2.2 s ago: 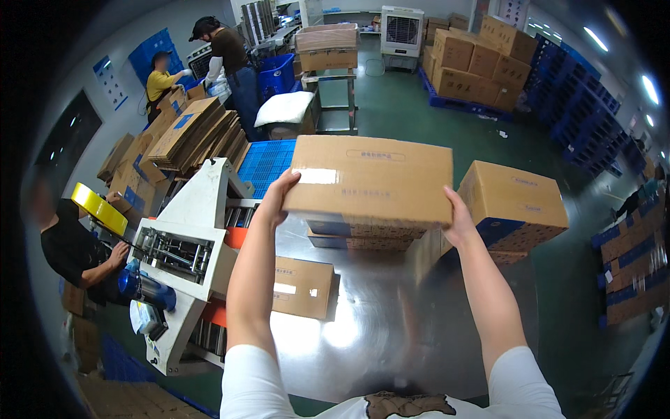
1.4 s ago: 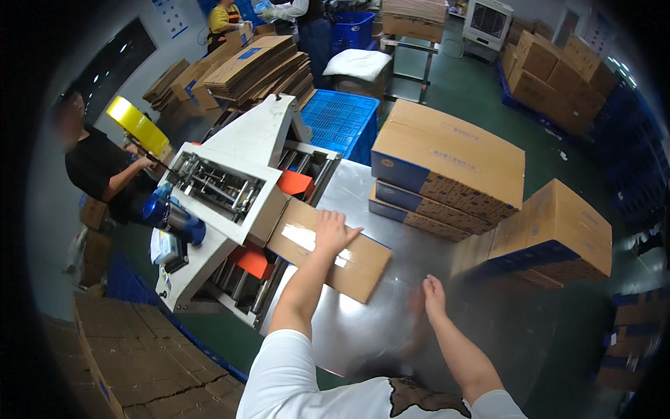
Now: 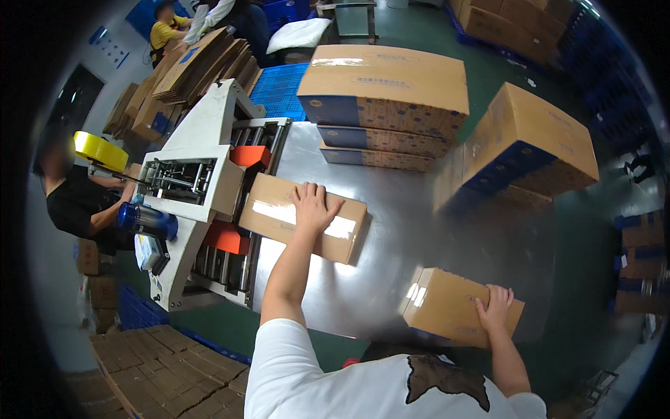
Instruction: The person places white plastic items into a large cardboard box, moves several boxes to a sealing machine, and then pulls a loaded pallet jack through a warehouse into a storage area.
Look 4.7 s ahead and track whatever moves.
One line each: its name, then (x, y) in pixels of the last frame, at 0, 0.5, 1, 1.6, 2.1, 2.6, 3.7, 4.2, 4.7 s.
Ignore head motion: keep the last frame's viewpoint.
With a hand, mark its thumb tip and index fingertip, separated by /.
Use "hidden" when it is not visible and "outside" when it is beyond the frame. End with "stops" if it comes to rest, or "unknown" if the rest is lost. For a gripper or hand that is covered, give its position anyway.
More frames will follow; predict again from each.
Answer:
sealed brown cardboard box: (462, 307) (505, 328) (527, 334) (516, 324) (510, 321) (522, 334) stops
sealed brown cardboard box: (304, 217) (410, 317) (436, 330) (407, 314) (423, 326) (434, 326) (428, 328) stops
sealed brown cardboard box: hidden hidden hidden hidden (292, 229) (292, 229) (285, 212) (305, 234) (326, 261)
left hand: (342, 202)/(322, 191) (435, 298)/(416, 287) (452, 305)/(433, 296) (372, 308)/(335, 300) (385, 313)/(348, 310) (386, 315)/(358, 307) (355, 208)/(338, 185) (323, 208)/(302, 201) (272, 270)/(281, 267)
right hand: (477, 301)/(488, 287) (505, 316)/(516, 299) (521, 316)/(530, 301) (551, 307)/(535, 305) (552, 303)/(541, 302) (533, 283)/(533, 278) (371, 262)/(385, 238) (370, 245)/(386, 228) (383, 225)/(377, 225)

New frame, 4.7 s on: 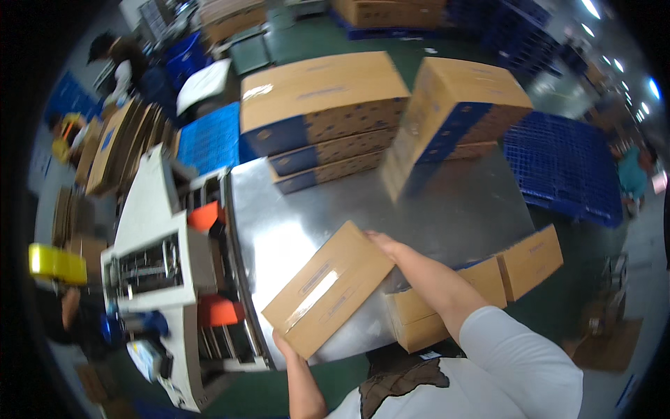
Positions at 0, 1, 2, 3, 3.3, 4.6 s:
sealed brown cardboard box: (328, 288) (563, 248) (573, 247) (558, 257) stops
sealed brown cardboard box: hidden (431, 259) (431, 259) (271, 248) (307, 281) (463, 297)
left hand: (275, 322)/(281, 315) (501, 252)/(488, 246) (528, 255)/(525, 258) (285, 225)/(258, 220) (316, 255)/(287, 252) (377, 314)/(394, 306)
right hand: (362, 231)/(355, 233) (561, 222)/(557, 224) (564, 227)/(555, 231) (479, 297)/(477, 295) (362, 242)/(361, 237) (503, 263)/(499, 250)

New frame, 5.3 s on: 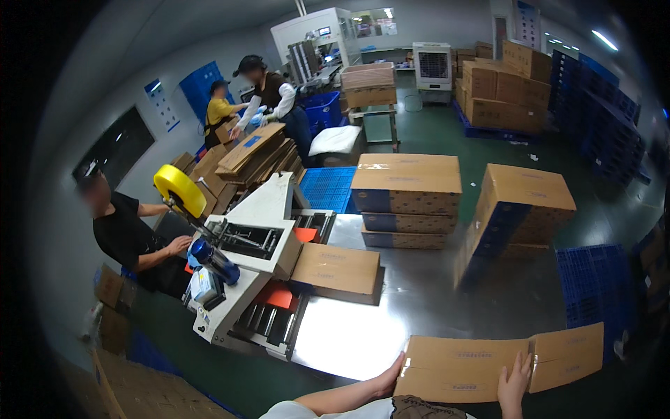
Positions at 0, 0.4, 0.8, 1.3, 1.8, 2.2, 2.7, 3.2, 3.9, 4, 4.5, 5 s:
sealed brown cardboard box: (336, 272) (341, 274) (341, 275) (346, 277) (361, 290) (365, 291) (378, 335) (387, 293) (469, 360) (481, 359) (580, 348) (574, 340)
left hand: (403, 351)/(417, 359) (359, 268)/(343, 246) (364, 269)/(344, 251) (374, 261)/(356, 252) (401, 277)/(399, 270) (339, 278)/(320, 273) (322, 354)/(335, 357) (313, 306)/(338, 303) (378, 335)/(399, 337) (382, 338)/(402, 338) (531, 344)/(531, 333) (545, 346)/(540, 338)
right hand: (505, 373)/(522, 353) (505, 369)/(520, 349) (416, 316)/(425, 294) (373, 285)/(400, 263) (405, 304)/(406, 273) (405, 308)/(422, 284) (400, 296)/(412, 298) (441, 256)/(464, 254) (532, 365)/(526, 348) (552, 364)/(541, 344) (627, 328)/(609, 324) (606, 351)/(601, 339)

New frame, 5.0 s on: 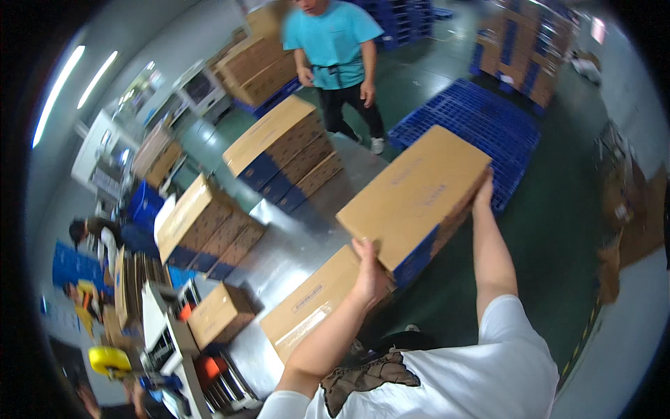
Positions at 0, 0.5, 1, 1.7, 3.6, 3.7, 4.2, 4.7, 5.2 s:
sealed brown cardboard box: (220, 316) (220, 316) (238, 314) (267, 311) (323, 301) (316, 305) hidden hidden hidden
left hand: (358, 243)/(372, 232) (240, 284)/(225, 278) (256, 291)/(238, 290) (249, 343)/(261, 331) (279, 348)/(299, 334) (286, 344)/(305, 333) (414, 285)/(408, 288) (480, 230)/(471, 232) (560, 147)/(555, 149)
right hand: (488, 169)/(473, 165) (511, 208)/(511, 198) (280, 265)/(278, 254) (275, 268)/(288, 253) (396, 299)/(402, 275) (385, 311)/(392, 291) (529, 243)/(522, 232) (590, 277)/(593, 277) (591, 247)/(590, 254)

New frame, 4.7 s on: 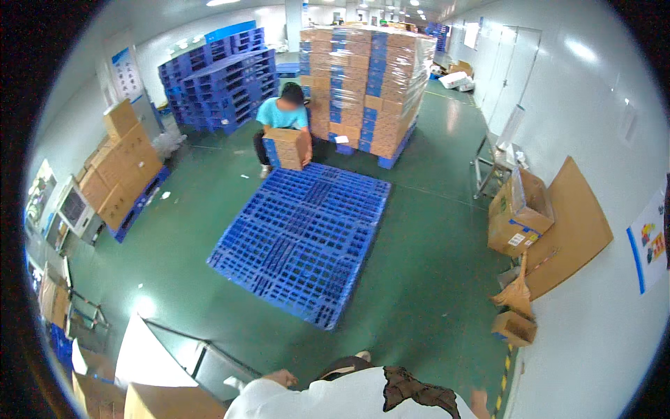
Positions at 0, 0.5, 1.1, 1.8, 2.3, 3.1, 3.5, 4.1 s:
left hand: (298, 379)/(294, 377) (404, 236)/(399, 238) (405, 174)/(398, 179) (425, 140)/(421, 143) (448, 98)/(446, 100) (446, 92)/(443, 94) (458, 91)/(456, 92) (488, 88)/(490, 88)
right hand: (466, 387)/(474, 381) (473, 335)/(473, 340) (477, 211)/(478, 216) (468, 115)/(468, 117) (489, 127)/(490, 129) (504, 94)/(509, 94) (507, 95)/(508, 96) (492, 86)/(493, 86)

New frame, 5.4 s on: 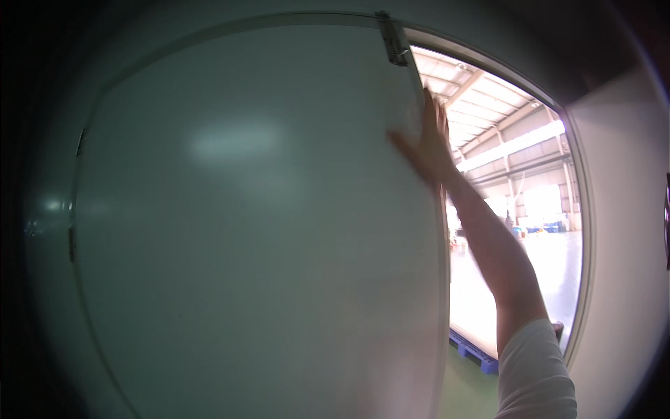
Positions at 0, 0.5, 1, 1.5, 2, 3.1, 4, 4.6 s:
white door with top bolt: (262, 225) (311, 248) (324, 253) hidden hidden hidden hidden hidden
right hand: (396, 138)/(433, 92) (412, 407)/(429, 386) unknown

